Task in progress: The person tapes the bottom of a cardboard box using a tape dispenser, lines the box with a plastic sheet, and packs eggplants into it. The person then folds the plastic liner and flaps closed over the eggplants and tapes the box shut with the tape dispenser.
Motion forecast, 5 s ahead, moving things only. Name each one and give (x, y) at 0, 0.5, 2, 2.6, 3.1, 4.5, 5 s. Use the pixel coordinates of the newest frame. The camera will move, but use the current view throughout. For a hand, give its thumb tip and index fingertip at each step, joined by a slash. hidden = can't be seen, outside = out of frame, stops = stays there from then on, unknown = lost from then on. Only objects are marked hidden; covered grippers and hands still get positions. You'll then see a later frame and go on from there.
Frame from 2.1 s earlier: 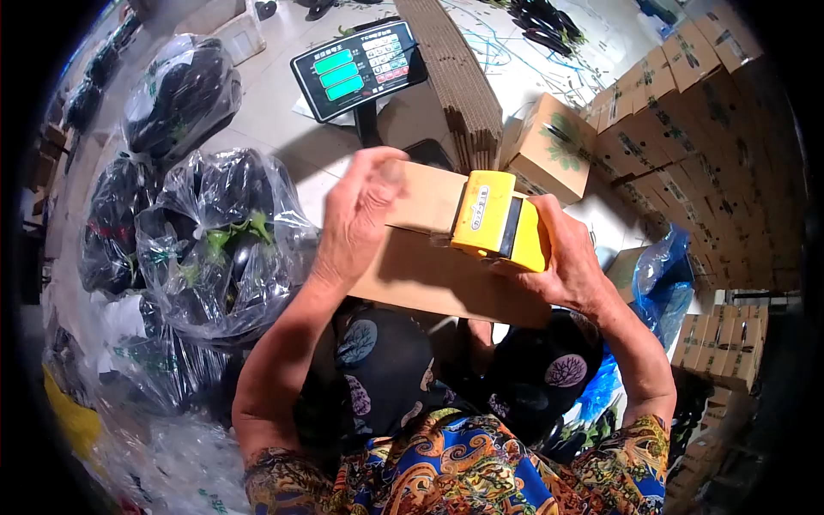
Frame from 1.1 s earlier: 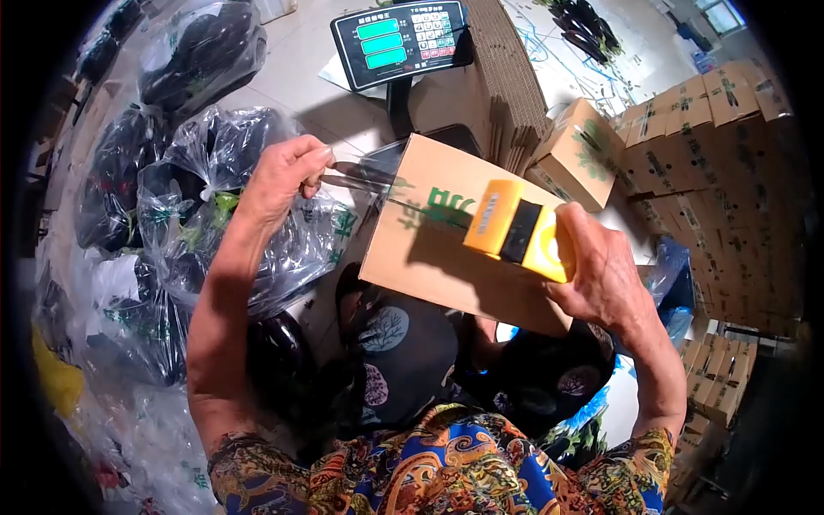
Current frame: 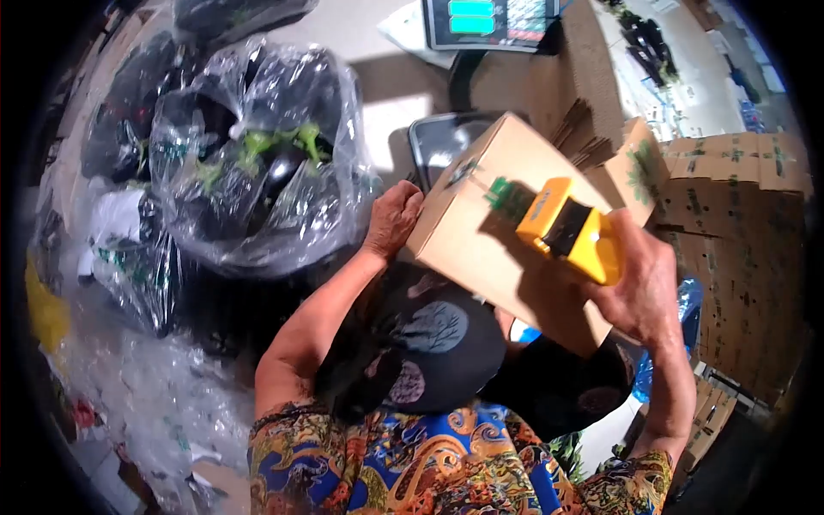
cardboard box with green print: (509, 232) (500, 237) (528, 249) (545, 253) (549, 255) (553, 251) (510, 231)
yellow tape dispenser: (569, 232) (570, 230) (562, 241) (620, 311) (576, 309) (577, 289) (571, 292)
left hand: (419, 195)/(418, 195) (378, 309)/(387, 312) (556, 151)/(536, 123) (549, 148)/(532, 122) (552, 149)/(537, 126) (562, 149)/(536, 117) (532, 118)/(498, 102)
right hand: (585, 268)/(611, 239) (582, 265)/(612, 233) (605, 297)/(625, 245) (632, 341)/(653, 325) (580, 326)/(597, 312) (577, 273)/(590, 269) (570, 237)/(559, 233)

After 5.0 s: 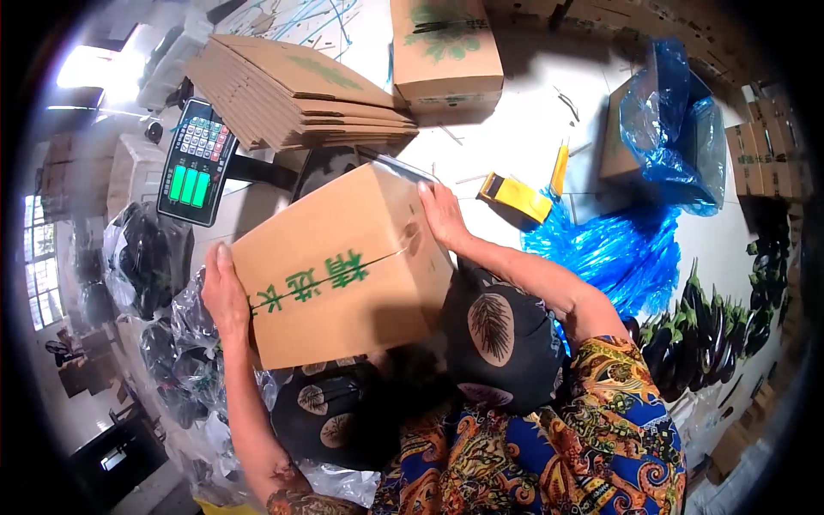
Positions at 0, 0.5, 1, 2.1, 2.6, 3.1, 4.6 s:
cardboard box with green print: (337, 268) (283, 384) (261, 480) (291, 360) (232, 467) (286, 353) (340, 462)
left hand: (220, 248)/(222, 245) (202, 328)/(230, 327) (253, 346)/(224, 322) (255, 326)/(247, 296) (252, 300)/(251, 288) (289, 304)/(296, 291) (277, 323)/(280, 313)
right hand: (418, 186)/(425, 183) (360, 269)/(337, 242) (370, 456)/(361, 439) (414, 203)/(432, 190) (347, 228)/(372, 235) (374, 201)/(384, 223) (546, 249)/(551, 239)

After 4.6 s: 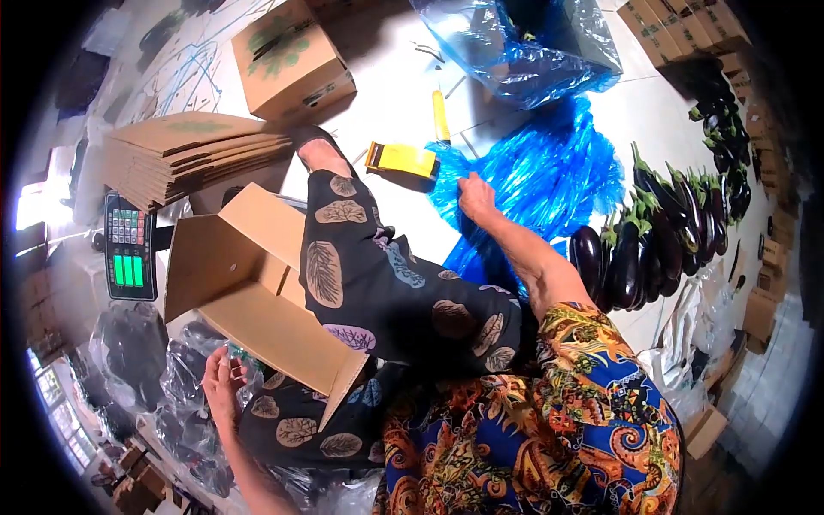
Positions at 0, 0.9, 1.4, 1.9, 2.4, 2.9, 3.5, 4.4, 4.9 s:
blue plastic liner bag: (496, 187) (367, 329) (209, 438) (185, 451) (218, 404) (261, 347) (228, 319) (246, 308) (217, 317)
left hand: (222, 358)/(227, 349) (340, 316)/(338, 281) (148, 490)/(121, 473) (182, 483)/(174, 455) (251, 337)/(233, 318) (173, 360)/(133, 345) (274, 339)/(218, 305) (170, 307)/(174, 307) (192, 289)/(195, 273)
right hand: (459, 195)/(460, 183) (499, 346)/(452, 263) (415, 239)/(384, 235) (248, 305)/(242, 304) (224, 351)/(222, 337) (260, 157)/(245, 167) (183, 222)/(176, 226) (205, 203)/(204, 217) (173, 269)/(186, 277)

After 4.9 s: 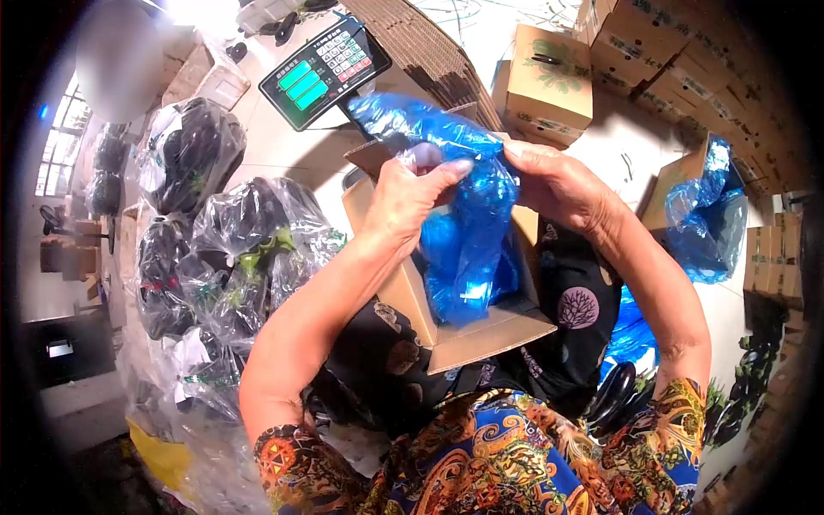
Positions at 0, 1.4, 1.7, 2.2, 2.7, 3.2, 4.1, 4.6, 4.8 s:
cardboard box with green print: (438, 257) (438, 257) (438, 257) (438, 257) (438, 257) (438, 257) (438, 257) (449, 240) (445, 239)
blue plastic liner bag: (461, 206) (434, 176) (415, 186) (445, 205) (444, 224) (480, 316) (452, 253) (446, 239) (439, 237)
left hand: (463, 165)/(457, 155) (297, 155)/(308, 151) (313, 133)/(318, 132) (347, 237)/(352, 236) (408, 292)/(424, 270) (419, 386)/(421, 373) (366, 289)/(353, 290) (363, 268)/(354, 206) (363, 270)/(361, 207)
right hand: (509, 142)/(473, 153) (561, 98)/(551, 101) (530, 97)/(527, 107) (570, 169)/(570, 167) (530, 257)/(523, 251) (595, 343)/(593, 337) (552, 355)/(553, 341) (502, 178)/(513, 146) (496, 142)/(503, 146)

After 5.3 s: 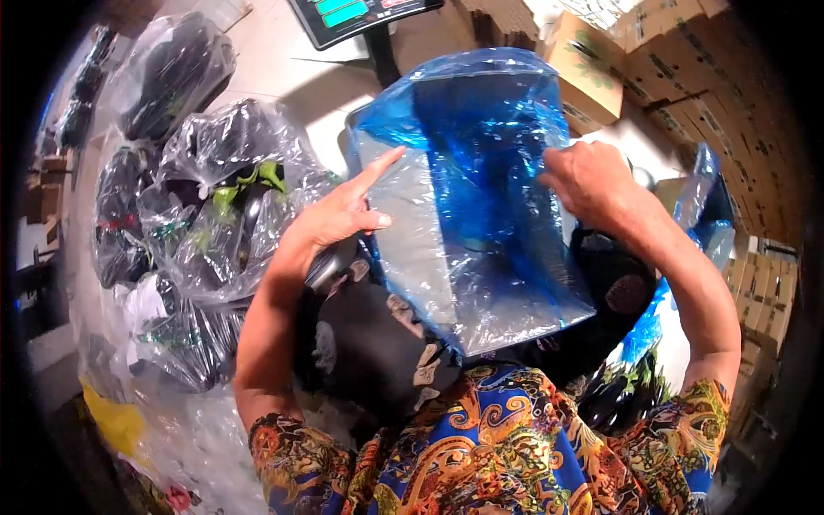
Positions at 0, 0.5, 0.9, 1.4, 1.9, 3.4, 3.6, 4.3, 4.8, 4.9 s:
cardboard box with green print: (476, 212) (468, 194) stops
blue plastic liner bag: (476, 206) (495, 183) (488, 179) (483, 180) (467, 186) stops
clear plastic bag of eggplants: (232, 200) (232, 200) (246, 218) (211, 234) (237, 210) stops
purple eggplant: hidden hidden (299, 241) hidden hidden (493, 222) (475, 208) hidden hidden hidden
purple eggplant: hidden (224, 246) (224, 246) (224, 246) (224, 246) (224, 246) (224, 246) (244, 260) (199, 268) (194, 261)
left hand: (392, 226)/(402, 151) (303, 242)/(287, 212) (323, 330)/(324, 313) (255, 243)/(251, 231) (314, 246)/(282, 210) (241, 220)/(237, 202) (237, 238)/(223, 228) (248, 246)/(219, 244) (184, 286)/(177, 248) (180, 284)/(171, 242)
right hand: (548, 182)/(563, 175) (473, 227)/(466, 211) (475, 218)/(479, 204) (482, 211)/(486, 196) (474, 208)/(470, 200) (473, 173)/(461, 192) (443, 178)/(448, 182) (464, 221)/(471, 205) (467, 222)/(461, 197) (467, 219)/(463, 195)

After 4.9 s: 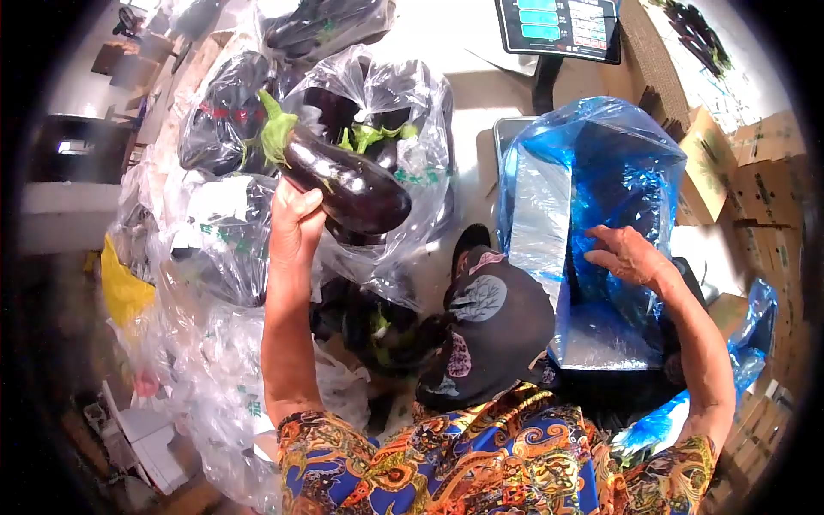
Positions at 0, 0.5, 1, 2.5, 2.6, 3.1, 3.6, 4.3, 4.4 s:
purple eggplant: (342, 178) (619, 229) (617, 223) (632, 230) stops
purple eggplant: (327, 111) (327, 111) (327, 111) (327, 111) (327, 111) (320, 120) (364, 172) (651, 256) (654, 259)
left hand: (315, 192)/(314, 150) (580, 256)/(628, 238) (499, 193)/(503, 177) (347, 189)/(325, 170) (357, 167)/(333, 146) (340, 143)/(316, 153) (356, 237)/(376, 200) (584, 211)/(670, 197) (599, 211)/(683, 210)
right hand: (590, 256)/(590, 235) (651, 191)/(588, 208) (604, 220)/(631, 201) (583, 263)/(597, 260) (581, 263)/(594, 259) (578, 239)/(592, 229) (576, 218)/(575, 222) (684, 227)/(634, 220) (687, 220)/(635, 215)

